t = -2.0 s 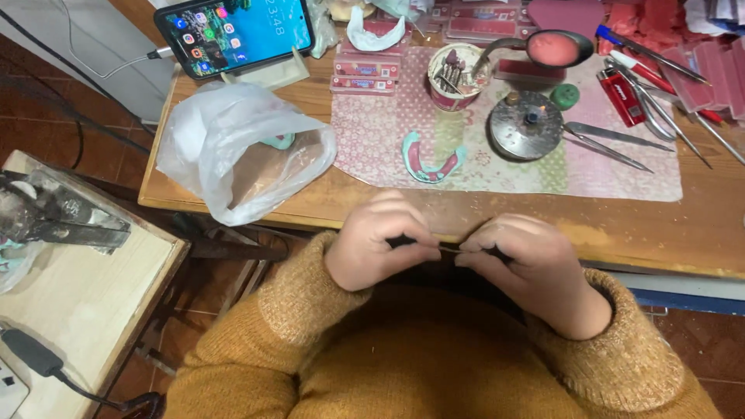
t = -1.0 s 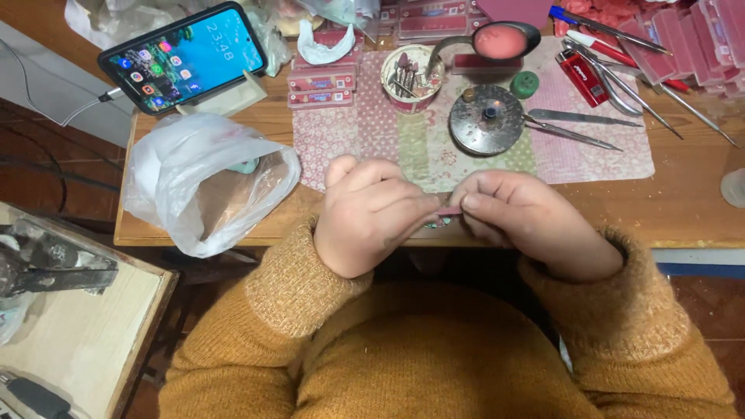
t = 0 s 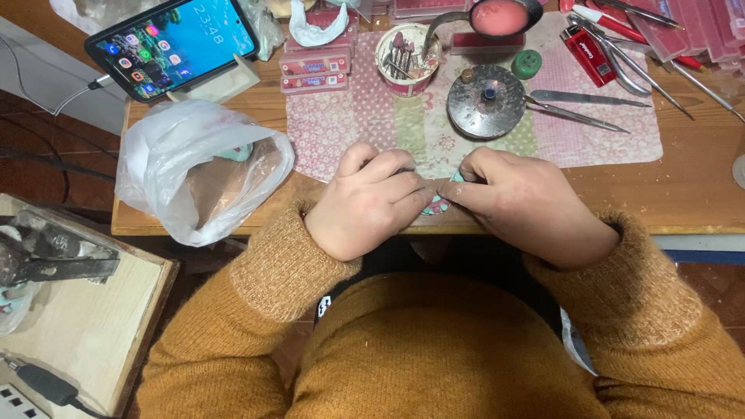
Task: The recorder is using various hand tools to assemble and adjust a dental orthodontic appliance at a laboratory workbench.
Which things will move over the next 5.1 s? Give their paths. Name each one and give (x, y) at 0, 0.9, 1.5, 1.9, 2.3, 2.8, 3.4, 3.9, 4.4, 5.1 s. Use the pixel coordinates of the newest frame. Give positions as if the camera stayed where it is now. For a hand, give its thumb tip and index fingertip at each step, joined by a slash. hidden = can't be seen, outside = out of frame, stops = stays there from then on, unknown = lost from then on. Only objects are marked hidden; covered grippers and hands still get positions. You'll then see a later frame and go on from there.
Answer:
teal dental cast with pink wax: (436, 205) (436, 205) (436, 205) (436, 205) (436, 205) (436, 205) (436, 205) (436, 205) (447, 182) (460, 183)
small pink wax strip: (434, 186) (436, 182) (520, 200) outside outside outside (688, 318) (583, 183) (503, 79) (552, 51)
left hand: (417, 202)/(434, 188) (413, 204)/(434, 192) (513, 204)/(511, 200) (744, 317)/outside outside outside (687, 322)/(680, 316) (435, 190)/(422, 185) (442, 204)/(435, 152) (480, 70)/(470, 63)
right hand: (467, 202)/(442, 189) (458, 203)/(445, 183) (530, 208)/(541, 193) outside outside outside (681, 326)/(697, 319) (532, 153)/(533, 152) (516, 88)/(524, 80) (543, 77)/(550, 46)

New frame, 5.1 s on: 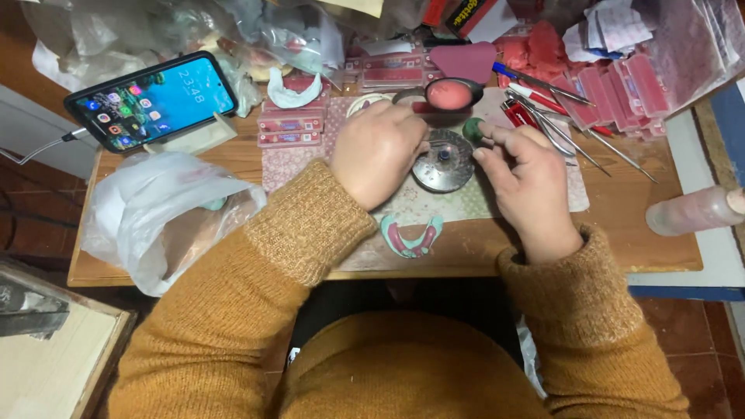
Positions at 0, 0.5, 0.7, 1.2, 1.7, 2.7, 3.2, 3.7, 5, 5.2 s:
teal dental cast with pink wax: (411, 244) (411, 244) (414, 256) (417, 257) (419, 256) (432, 258) (436, 258) (435, 259) (433, 242) (450, 228)
small pink wax strip: (483, 134) (417, 236) (414, 244) (417, 247) hidden hidden hidden hidden hidden hidden
left hand: (425, 148)/(416, 142) (400, 236)/(396, 236) (400, 252)/(397, 250) (399, 256)/(403, 250) (407, 262)/(407, 240) (420, 266)/(422, 256) (422, 271)/(421, 267) (418, 273)/(421, 267) (421, 258)/(409, 202) (437, 249)/(417, 185)
right hand: (478, 154)/(481, 130) (433, 239)/(425, 231) (440, 255)/(417, 248) (440, 259)/(424, 256) (441, 259)/(428, 254) (440, 262)/(427, 256) (439, 263)/(435, 260) (447, 261)/(449, 262) (462, 249)/(478, 217) (610, 234)/(693, 225)

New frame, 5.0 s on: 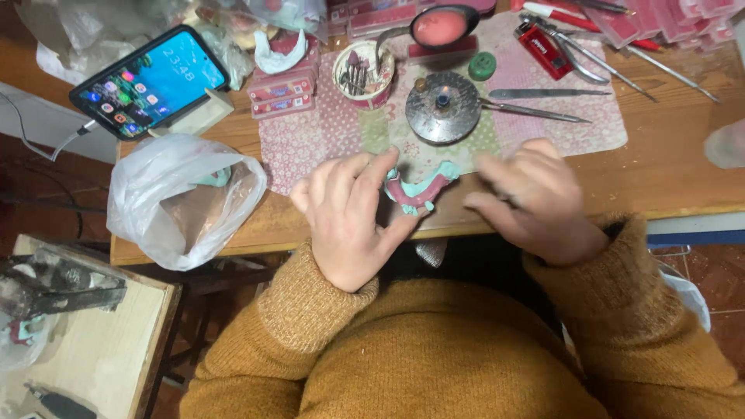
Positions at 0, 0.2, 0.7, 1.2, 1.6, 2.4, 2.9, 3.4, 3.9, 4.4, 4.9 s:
teal dental cast with pink wax: (418, 193) (427, 176) (417, 137) (404, 142) (404, 141) (404, 142) (402, 144) (409, 157) (423, 179) (412, 178) (400, 188)
translucent squeeze-bottle torch: (726, 145) (726, 145) outside (471, 182) (482, 182) (453, 190) (624, 143) outside stops
left hand: (416, 212)/(390, 152) (428, 200)/(392, 130) (429, 158)/(375, 91) (415, 166)/(357, 93) (415, 164)/(357, 95) (414, 170)/(358, 105) (417, 166)/(360, 106) (411, 183)/(363, 114) (432, 208)/(395, 123) (427, 207)/(385, 125) (408, 209)/(376, 136)
right hand: (465, 199)/(478, 161) (655, 166)/outside (689, 145)/outside (447, 215)/(465, 154) (459, 206)/(471, 156) (432, 218)/(442, 164) (573, 167)/(624, 115) (725, 127)/outside (464, 249)/(497, 221) (464, 269)/(491, 210) (443, 258)/(466, 219)

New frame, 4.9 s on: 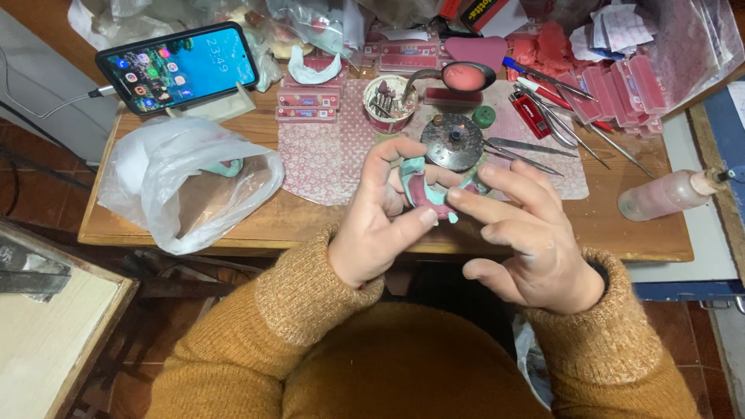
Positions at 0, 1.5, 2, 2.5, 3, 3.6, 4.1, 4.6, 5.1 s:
teal dental cast with pink wax: (433, 198) (424, 200) (442, 206) (426, 187) (325, 134) (384, 190) (400, 194) stops
translucent squeeze-bottle torch: (668, 193) (668, 193) (668, 193) (668, 193) (668, 193) (668, 193) (704, 215) outside outside
left hand: (436, 217)/(420, 151) (419, 200)/(428, 161) (426, 205)/(441, 165) (418, 196)/(421, 154) (350, 169)/(302, 98) (381, 211)/(380, 161) (430, 225)/(416, 173) (651, 294)/(660, 202) (723, 271)/(690, 180)
right hand: (458, 265)/(491, 229) (449, 219)/(462, 225) (459, 224)/(466, 209) (463, 218)/(468, 182) (347, 257)/(360, 181) (637, 298)/(670, 298) (667, 214)/(706, 206) outside outside

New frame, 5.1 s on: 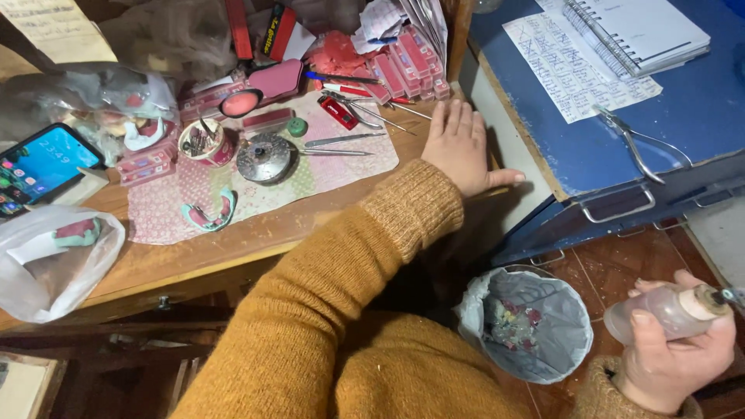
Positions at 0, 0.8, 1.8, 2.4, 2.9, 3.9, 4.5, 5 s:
translucent squeeze-bottle torch: (663, 312) (459, 140) (445, 121) stops
red and black cutting pliers: hidden hidden (395, 242) (394, 241) (404, 238) (444, 243) (422, 256) (448, 257)
thin curved metal wire: hidden hidden hidden hidden hidden hidden (306, 255) (321, 260)
left hand: (522, 179)/(476, 111) (445, 303)/(421, 287) (234, 364)/(231, 346) (286, 353)/(286, 340) (351, 255)/(350, 254) (344, 299)/(353, 295) (278, 271)/(280, 260) (339, 291)/(360, 276)
right hand: (635, 311)/(681, 293) (442, 159)/(462, 131) (400, 342)/(399, 322) (388, 272)/(409, 251) (410, 272)/(429, 261) (430, 269)/(440, 262) (408, 289)/(411, 270) (434, 286)/(434, 262)

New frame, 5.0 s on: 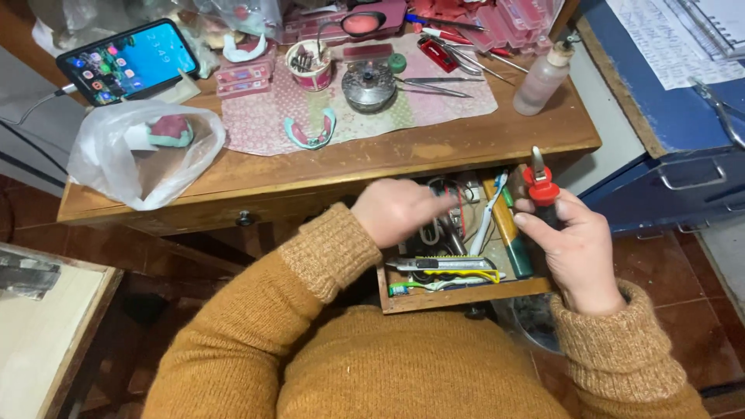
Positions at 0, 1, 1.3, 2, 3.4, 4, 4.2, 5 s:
red and black cutting pliers: (540, 190) (557, 171) (562, 174) (530, 204) (476, 232) (475, 233) (475, 233) (524, 283)
thin curved metal wire: (436, 166) (466, 176) (467, 182) (455, 188) (383, 162) (384, 163) (382, 163) (475, 253)
left hand: (426, 212)/(451, 199) (409, 210)/(430, 236) (402, 203)/(418, 192) (434, 214)/(458, 194) (422, 231)/(456, 201) (423, 234)/(455, 202) (423, 233)/(454, 204) (489, 281)/(478, 280)
right hand: (519, 219)/(522, 196) (525, 205)/(525, 182) (527, 206)/(527, 191) (501, 246)/(504, 201) (495, 266)/(471, 232) (495, 266)/(471, 233) (496, 266)/(471, 230) (552, 299)/(531, 254)

